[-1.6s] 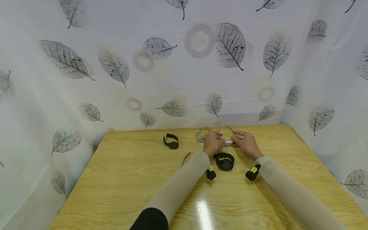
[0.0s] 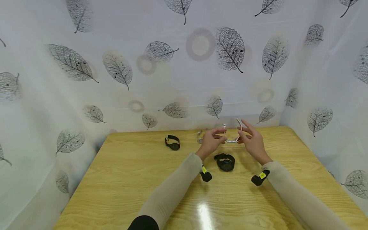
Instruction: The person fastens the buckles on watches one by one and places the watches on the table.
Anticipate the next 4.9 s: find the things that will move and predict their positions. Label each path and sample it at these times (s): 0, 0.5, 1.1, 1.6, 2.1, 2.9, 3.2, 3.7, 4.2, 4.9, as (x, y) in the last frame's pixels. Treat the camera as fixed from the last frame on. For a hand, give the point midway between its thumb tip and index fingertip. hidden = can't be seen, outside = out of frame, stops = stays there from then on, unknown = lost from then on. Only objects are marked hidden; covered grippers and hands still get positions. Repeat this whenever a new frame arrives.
white rectangular watch: (231, 142) (226, 146) (225, 145) (224, 144) (223, 146) (224, 150) (224, 150) (221, 148) (220, 148) (216, 151)
left hand: (227, 134) (226, 135) (224, 134) (221, 129) (220, 131) (218, 137) (218, 136) (216, 134) (217, 137) (217, 138)
right hand: (240, 125) (237, 130) (235, 133) (234, 130) (232, 130) (226, 134) (226, 134) (225, 134) (222, 136) (221, 138)

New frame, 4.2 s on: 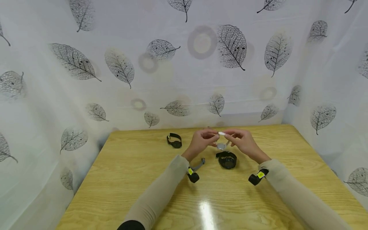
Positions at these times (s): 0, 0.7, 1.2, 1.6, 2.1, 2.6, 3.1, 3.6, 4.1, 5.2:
right hand: (224, 135) (222, 136) (222, 137) (223, 137) (222, 138) (220, 138) (220, 135) (221, 137) (219, 138) (213, 133)

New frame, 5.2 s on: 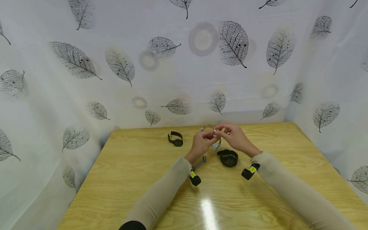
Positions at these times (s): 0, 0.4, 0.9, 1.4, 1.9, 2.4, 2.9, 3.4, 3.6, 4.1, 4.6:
white rectangular watch: (216, 144) (215, 143) (217, 145) (217, 146) (217, 146) (217, 147) (216, 147) (217, 148) (217, 148) (217, 150) (213, 152)
left hand: (220, 135) (219, 137) (218, 139) (220, 140) (221, 141) (221, 140) (218, 139) (218, 139) (218, 139) (218, 140) (216, 142)
right hand: (214, 132) (222, 126) (228, 126) (226, 129) (226, 129) (223, 130) (220, 133) (219, 134) (219, 134) (220, 133) (220, 138)

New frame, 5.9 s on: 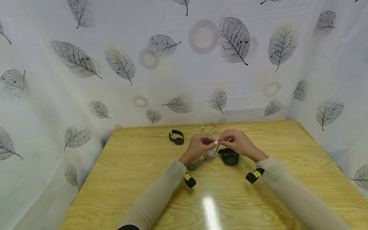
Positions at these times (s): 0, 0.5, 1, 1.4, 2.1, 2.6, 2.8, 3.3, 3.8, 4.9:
white rectangular watch: (212, 153) (214, 151) (212, 152) (211, 152) (212, 151) (214, 149) (215, 146) (215, 145) (215, 140) (229, 137)
left hand: (217, 144) (217, 142) (214, 140) (214, 139) (213, 138) (212, 137) (211, 141) (211, 143) (212, 136) (226, 133)
right hand: (218, 143) (218, 140) (218, 141) (217, 139) (215, 140) (216, 136) (217, 133) (216, 133) (219, 134) (232, 132)

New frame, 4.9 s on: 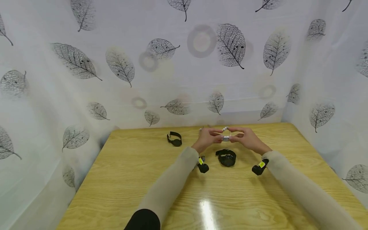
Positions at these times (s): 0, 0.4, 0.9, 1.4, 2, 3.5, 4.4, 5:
gray-blue digital watch: (203, 158) (203, 158) (203, 158) (203, 158) (203, 158) (203, 158) (203, 158) (183, 171)
left hand: (223, 134) (224, 135) (224, 137) (225, 137) (224, 136) (191, 140) (183, 151) (187, 155)
right hand: (229, 134) (230, 135) (228, 136) (229, 137) (229, 136) (221, 136) (202, 150) (198, 161)

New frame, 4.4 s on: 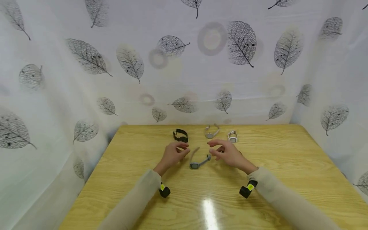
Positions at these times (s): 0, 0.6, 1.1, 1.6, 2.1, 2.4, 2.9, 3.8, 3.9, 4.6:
gray-blue digital watch: (194, 166) (195, 166) (195, 166) (197, 163) (198, 156) (190, 161) (189, 154) (191, 153) (193, 153) (202, 155)
left hand: (189, 148) (193, 153) (194, 155) (193, 150) (191, 142) (190, 142) (186, 137) (183, 136) (183, 137) (191, 143)
right hand: (209, 148) (205, 159) (203, 162) (204, 159) (204, 147) (206, 143) (196, 157) (197, 155) (199, 150) (209, 139)

